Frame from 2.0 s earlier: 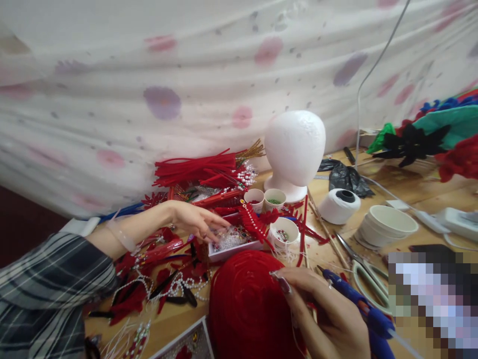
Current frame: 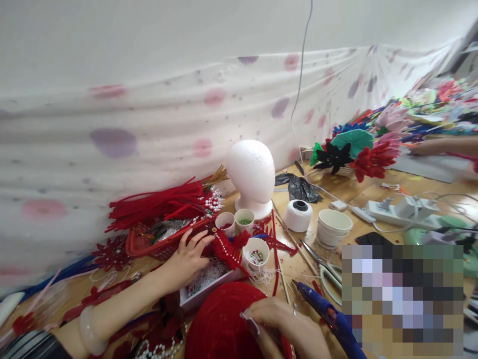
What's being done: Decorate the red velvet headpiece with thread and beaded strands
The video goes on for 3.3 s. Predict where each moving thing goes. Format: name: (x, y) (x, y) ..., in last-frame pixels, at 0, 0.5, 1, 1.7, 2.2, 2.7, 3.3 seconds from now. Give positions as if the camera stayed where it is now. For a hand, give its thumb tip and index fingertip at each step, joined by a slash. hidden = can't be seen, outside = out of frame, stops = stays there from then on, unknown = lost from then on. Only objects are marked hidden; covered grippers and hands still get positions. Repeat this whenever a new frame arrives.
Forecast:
white beading thread: (245, 320) (246, 323) outside hidden outside outside outside
left hand: (203, 266)/(203, 267) (197, 252)/(197, 259) unknown

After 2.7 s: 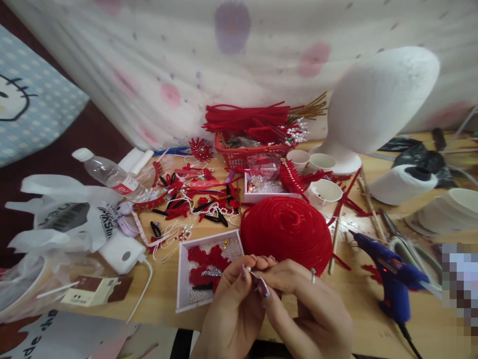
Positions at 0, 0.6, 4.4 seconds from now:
white beading thread: (255, 276) (259, 277) (257, 265)
small silvery bead: (249, 270) hidden (302, 276)
left hand: (247, 270)/(247, 260) (255, 275)/(253, 270) unknown
right hand: (265, 287)/(257, 289) (264, 283)/(254, 284) (329, 285)/(328, 292)

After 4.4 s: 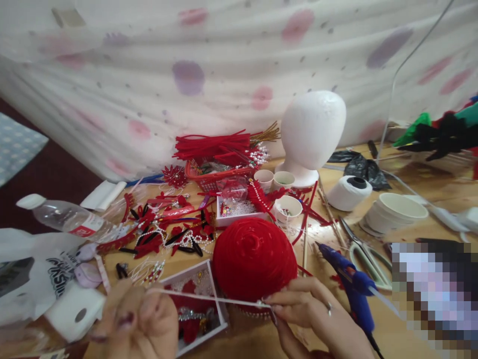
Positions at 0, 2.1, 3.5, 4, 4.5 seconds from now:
white beading thread: (217, 299) (266, 356) hidden hidden (286, 284)
right hand: (286, 308)/(279, 318) outside unknown

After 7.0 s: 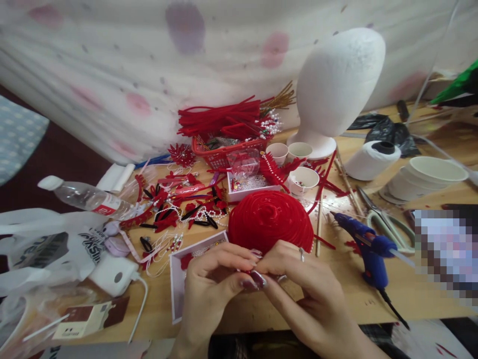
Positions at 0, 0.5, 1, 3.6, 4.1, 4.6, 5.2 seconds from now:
white beading thread: (255, 271) (254, 271) (256, 269) (249, 276) (234, 265) (245, 265) (251, 272)
left hand: (254, 275)/(251, 268) (259, 273)/(256, 268) (256, 268)/(262, 261) (241, 271)/(254, 267) (229, 250)/(238, 250) (245, 253)/(247, 250) (252, 258)/(251, 254)

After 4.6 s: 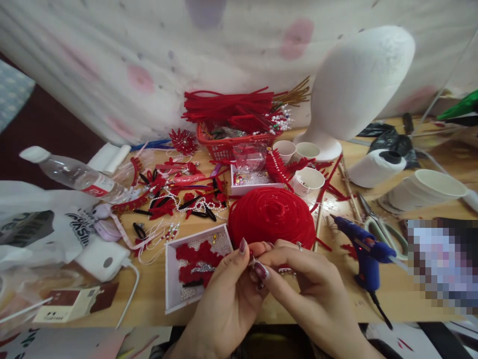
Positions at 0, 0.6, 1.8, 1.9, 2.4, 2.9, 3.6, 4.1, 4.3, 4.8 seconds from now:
white beading thread: (252, 261) (260, 269) (268, 279) (269, 281) (275, 285) (268, 282) (270, 282) (275, 279) stops
left hand: (255, 249)/(254, 246) (263, 256)/(259, 250) (267, 264)/(273, 267) (268, 266)/(274, 270) (254, 257)/(249, 246) (254, 263)/(251, 250) (263, 271)/(259, 262) (268, 266)/(264, 263) (267, 267)/(263, 264) (268, 270)/(262, 264)
right hand: (258, 265)/(255, 276) (261, 274)/(262, 284) (268, 281)/(271, 294) (269, 283)/(272, 298) (274, 290)/(276, 302) (274, 290)/(273, 304) (277, 295)/(276, 299) (282, 294)/(281, 300) (280, 290)/(279, 297) (280, 288)/(275, 300)

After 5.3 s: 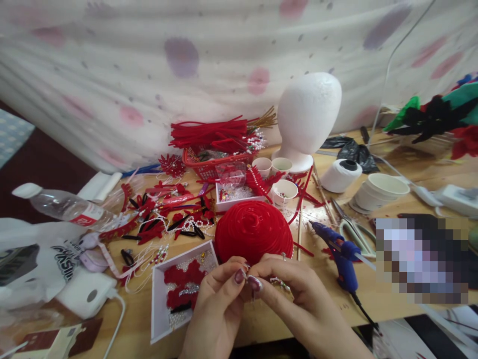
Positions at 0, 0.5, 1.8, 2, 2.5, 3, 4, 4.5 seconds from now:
white beading thread: (249, 278) (250, 277) (251, 265) (252, 264) (248, 267) (248, 256) (245, 262) (249, 265)
small red bead: (246, 273) (246, 272) (243, 265) (245, 266) (243, 262) (242, 260) (240, 254) (244, 259)
left hand: (242, 270)/(242, 267) (243, 272)/(239, 268) (245, 265)/(244, 265) (248, 268)/(246, 266) (244, 264)/(242, 262) (242, 256)/(241, 261) (237, 253)/(238, 252) (240, 260)/(241, 257)
right hand: (253, 277)/(246, 297) (254, 281)/(244, 287) (259, 271)/(243, 268) (259, 270)/(245, 264) (262, 271)/(244, 272) (259, 259)/(247, 249) (249, 263)/(252, 281) (251, 264)/(258, 282)

